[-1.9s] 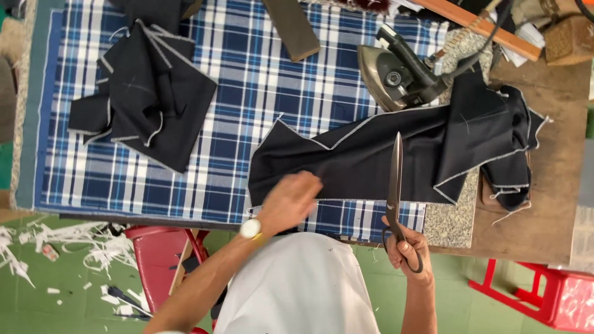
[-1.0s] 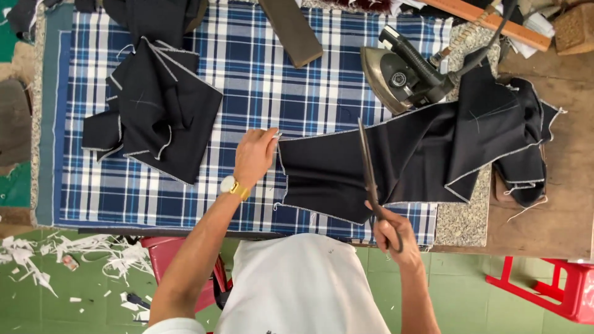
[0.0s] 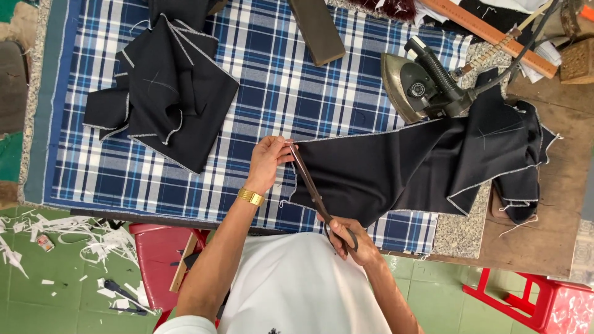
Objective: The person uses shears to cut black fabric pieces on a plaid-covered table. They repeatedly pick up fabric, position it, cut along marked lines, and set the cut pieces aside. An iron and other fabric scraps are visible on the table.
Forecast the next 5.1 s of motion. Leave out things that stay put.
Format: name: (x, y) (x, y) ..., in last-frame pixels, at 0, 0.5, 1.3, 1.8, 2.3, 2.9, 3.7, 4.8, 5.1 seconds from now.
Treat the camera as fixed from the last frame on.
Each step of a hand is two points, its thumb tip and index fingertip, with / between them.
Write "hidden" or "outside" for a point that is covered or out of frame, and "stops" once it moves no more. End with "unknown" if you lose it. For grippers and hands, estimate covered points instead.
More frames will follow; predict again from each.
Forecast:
large tailor's shears: (317, 200) (319, 196) (353, 225) (332, 238) (341, 238) (382, 228) (408, 209) (446, 248) (458, 255)
wide black fabric panel: (404, 167) (403, 169) (403, 166) (403, 164) (405, 162) (428, 167) (284, 147) (287, 149) (290, 150)
left hand: (281, 137)/(284, 142) (283, 138)/(285, 143) (279, 197)/(278, 192) (281, 208)/(279, 209) (277, 189)/(272, 187) (333, 184)/(320, 166) (120, 108)/(107, 104) (398, 214)/(399, 192) (397, 202)/(400, 197)
right hand: (329, 215)/(328, 235) (331, 215)/(320, 214) (372, 254)/(358, 239) (348, 265)/(346, 248) (358, 269)/(352, 253) (392, 263)/(375, 240) (416, 246)/(397, 225) (452, 278)/(433, 258) (460, 282)/(444, 264)

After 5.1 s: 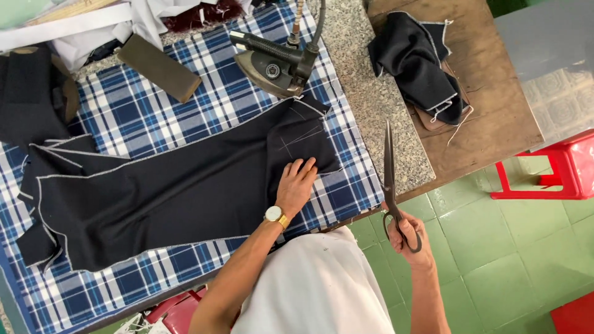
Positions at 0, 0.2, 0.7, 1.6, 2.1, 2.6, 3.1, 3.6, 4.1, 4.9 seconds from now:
large tailor's shears: (391, 193) (393, 191) (392, 172) (334, 155) (374, 160) (382, 164) (364, 196) (352, 194) (401, 201) (441, 210)
wide black fabric panel: (190, 190) (195, 186) (213, 185) (204, 186) (197, 191) (183, 183) (172, 187) stops
left hand: (317, 177)/(316, 170) (328, 203)/(326, 205) (359, 236)/(359, 237) (348, 220)/(346, 213) (252, 175)/(235, 161) (159, 178)/(146, 172) (274, 183)/(264, 172) (280, 190)/(271, 179) (335, 137)/(329, 109) (374, 167)/(366, 139)
right hand: (403, 218)/(385, 208) (402, 214)/(389, 207) (403, 187)/(388, 187) (340, 172)/(341, 175) (381, 175)/(373, 177) (389, 179)/(382, 181) (379, 210)/(376, 221) (362, 217)/(359, 210) (413, 225)/(396, 220) (449, 237)/(432, 222)

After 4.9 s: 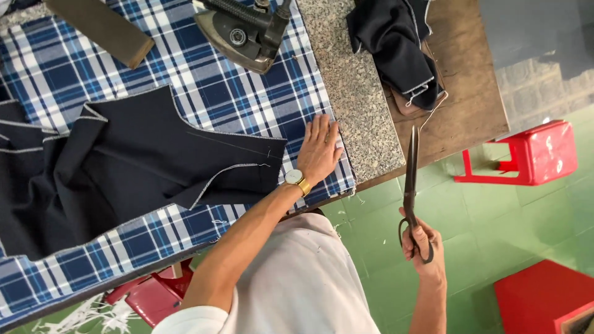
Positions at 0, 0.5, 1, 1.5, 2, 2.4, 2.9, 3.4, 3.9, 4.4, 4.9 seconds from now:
large tailor's shears: (410, 199) (390, 182) (345, 174) (324, 163) (296, 167) (281, 172) (281, 170) (282, 168) (283, 174) (279, 170) (276, 173)
wide black fabric panel: (130, 167) (130, 167) (122, 171) (118, 172) (64, 186) outside outside outside outside outside outside
black fabric piece with white edging: (14, 130) (14, 130) (14, 130) (14, 130) (14, 130) (14, 130) (14, 130) (14, 130) (14, 130) (14, 130) (49, 174)
left hand: (348, 152)/(341, 122) (324, 194)/(326, 195) (260, 171)/(257, 168) (216, 197)/(210, 192) (23, 219)/(37, 218) outside outside outside outside outside (62, 226)/(56, 235)
right hand: (416, 227)/(401, 210) (399, 207)/(384, 193) (356, 197)/(344, 188) (334, 183)/(326, 172) (304, 185)/(299, 174) (288, 193)/(286, 179) (288, 191)/(289, 179) (290, 191)/(290, 178) (289, 194)/(290, 181) (285, 190)/(288, 177) (282, 192)/(284, 180)

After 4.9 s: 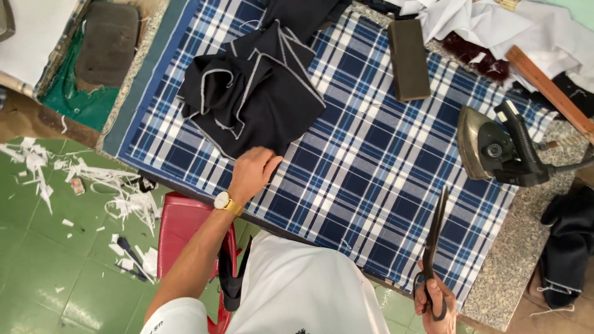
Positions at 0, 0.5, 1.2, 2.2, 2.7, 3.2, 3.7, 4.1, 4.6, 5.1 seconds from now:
large tailor's shears: (430, 255) (436, 280) outside outside outside outside (484, 290) (404, 240) (347, 227) (346, 231)
wide black fabric panel: (227, 88) (224, 81) (200, 61) stops
narrow black fabric panel: (568, 246) (568, 246) (568, 246) (568, 246) (566, 232) (590, 257) (450, 210) (433, 201) stops
black fabric piece with white edging: (278, 109) (275, 74) (263, 79) stops
left hand: (282, 160)/(270, 161) (290, 110)/(289, 90) (421, 192)/(434, 171) (557, 296)/(568, 292) (552, 275)/(547, 272) (532, 285)/(531, 277) (344, 150)/(344, 138) (303, 179)/(302, 168) (301, 183)/(301, 184) (303, 187)/(300, 189)
right hand: (432, 277)/(423, 263) (435, 305)/(426, 286) outside outside outside outside (482, 318)/(470, 290) (413, 271)/(396, 250) (353, 251)/(355, 240) (353, 256)/(355, 242)

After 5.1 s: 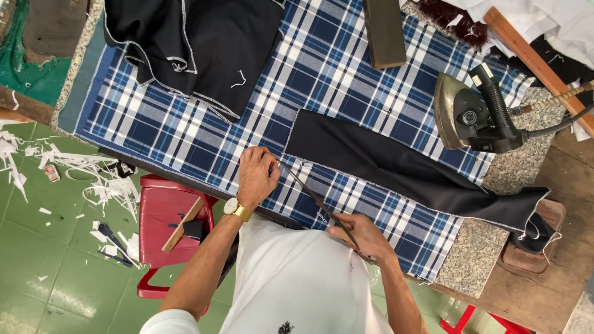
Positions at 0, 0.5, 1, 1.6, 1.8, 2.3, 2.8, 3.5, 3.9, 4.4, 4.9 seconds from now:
large tailor's shears: (321, 205) (384, 224) (393, 226) (354, 204) (350, 198) (384, 227) (443, 269) (453, 263) (432, 232) (422, 237) (401, 223)
narrow black fabric panel: (408, 172) (415, 172) (418, 172) (404, 165) (404, 165) (404, 165) (404, 165) (371, 168) (329, 147) (331, 155) (348, 150)
left hand: (277, 161)/(274, 163) (290, 145)/(289, 147) (318, 132)/(319, 129) (299, 187)/(303, 173) (298, 187)/(303, 174) (317, 196)/(311, 184) (398, 188)/(410, 167) (315, 143)/(302, 154) (267, 103)/(262, 93) (379, 98)/(373, 91) (393, 87)/(389, 94)
right hand: (327, 228)/(331, 216) (388, 255)/(383, 234) (399, 258)/(388, 234) (366, 230)/(367, 215) (361, 224)/(363, 209) (388, 254)/(388, 239) (440, 297)/(432, 276) (452, 296)/(441, 277) (433, 264)/(423, 241) (422, 273)/(411, 247) (405, 257)/(386, 233)

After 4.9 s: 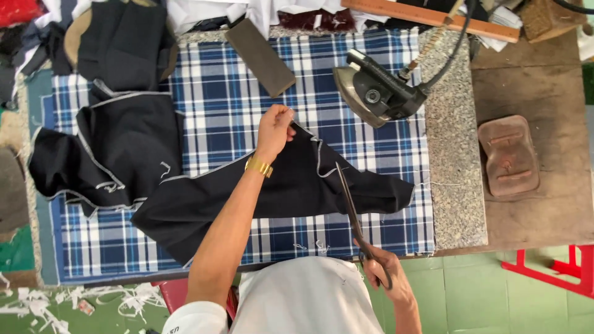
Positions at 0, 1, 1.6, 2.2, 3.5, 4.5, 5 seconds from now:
large tailor's shears: (356, 227) (316, 203) (428, 245) (434, 248) (454, 241) (418, 236) (407, 231)
narrow black fabric panel: (283, 184) (268, 196) (273, 184) (285, 188) (274, 182) (266, 183) (266, 188)
left hand: (290, 112)/(291, 119) (278, 144)/(278, 148) (348, 176)/(344, 167) (402, 211)/(400, 198) (319, 208)/(317, 198) (339, 179)/(332, 175) (307, 171)/(310, 173)
right hand: (369, 260)/(352, 241) (322, 233)/(318, 220) (429, 275)/(418, 259) (430, 275)/(430, 266) (446, 263)/(446, 254) (414, 266)/(416, 249) (406, 264)/(402, 243)

